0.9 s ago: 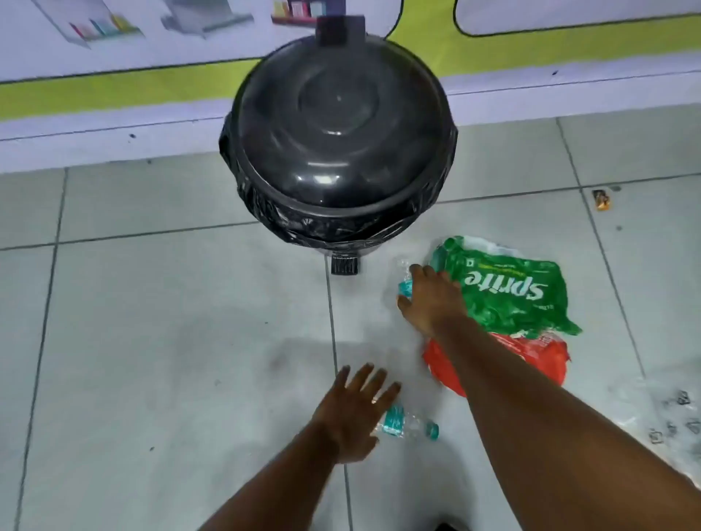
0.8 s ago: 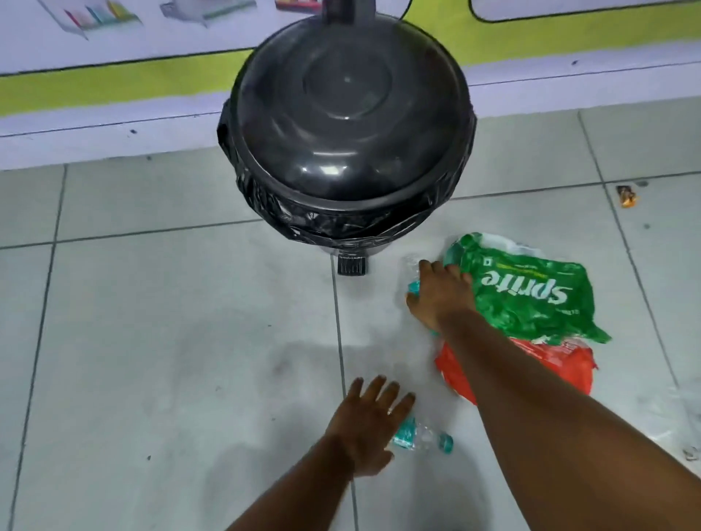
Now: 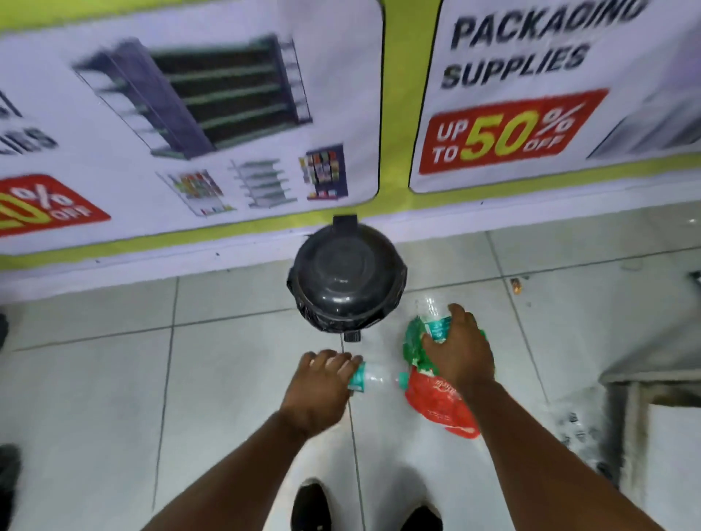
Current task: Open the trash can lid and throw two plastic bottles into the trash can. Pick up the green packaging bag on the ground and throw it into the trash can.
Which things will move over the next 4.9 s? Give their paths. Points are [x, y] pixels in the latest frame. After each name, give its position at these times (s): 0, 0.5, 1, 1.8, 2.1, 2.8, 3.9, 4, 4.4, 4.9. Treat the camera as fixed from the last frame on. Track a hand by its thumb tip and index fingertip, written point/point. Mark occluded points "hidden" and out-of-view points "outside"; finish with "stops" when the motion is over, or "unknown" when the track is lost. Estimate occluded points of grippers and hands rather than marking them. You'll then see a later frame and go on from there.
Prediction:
clear plastic bottle with teal label: [364, 378] [350, 252] [318, 233] [318, 217] [321, 251] [346, 285] stops
clear plastic bottle with teal label: [436, 323] [569, 220] [545, 199] [475, 194] [458, 212] [424, 246] [368, 276] stops
green Sprite packaging bag: [416, 343] [416, 343] [416, 343] [416, 343] [416, 343] [416, 343] [416, 343] [416, 343] [416, 343] [444, 348]
left hand: [351, 397]/[356, 362] [344, 302]/[325, 224] [306, 262]/[281, 188] [304, 197]/[284, 146] [307, 239]/[292, 198] [318, 255]/[296, 208] [323, 253]/[306, 207] [349, 265]/[341, 220] [431, 357]/[421, 328] [420, 354]/[408, 348]
right hand: [426, 337]/[449, 312] [597, 264]/[632, 181] [595, 218]/[622, 138] [490, 177]/[511, 125] [466, 199]/[481, 151] [418, 234]/[426, 196] [401, 227]/[399, 175] [424, 234]/[426, 183] [491, 307]/[498, 266] [473, 350]/[483, 317]

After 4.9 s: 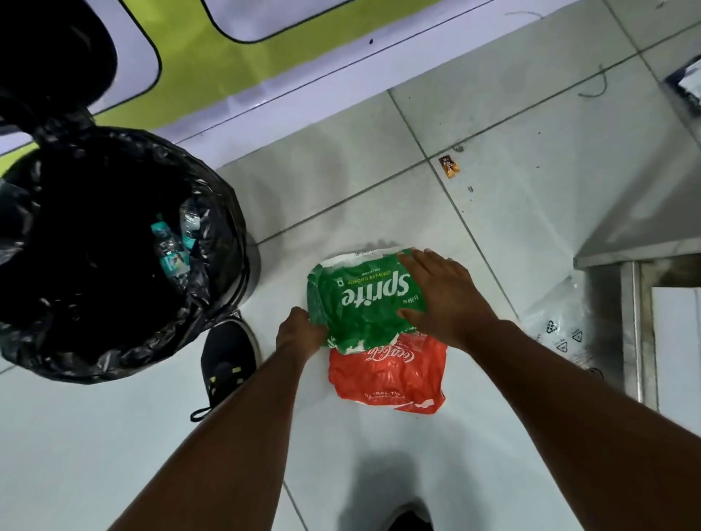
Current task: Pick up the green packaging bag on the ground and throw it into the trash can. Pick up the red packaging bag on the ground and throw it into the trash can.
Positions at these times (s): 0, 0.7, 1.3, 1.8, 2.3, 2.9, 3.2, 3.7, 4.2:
green Sprite packaging bag: [367, 298] [381, 270] [55, 246] [114, 249] stops
red Coca-Cola packaging bag: [389, 372] [389, 372] [389, 372] [389, 372] [389, 372] [395, 364] [370, 358] [32, 173] outside
left hand: [329, 328]/[310, 322] [275, 279]/[292, 269] unknown
right hand: [399, 310]/[403, 249] [504, 191]/[538, 17] unknown

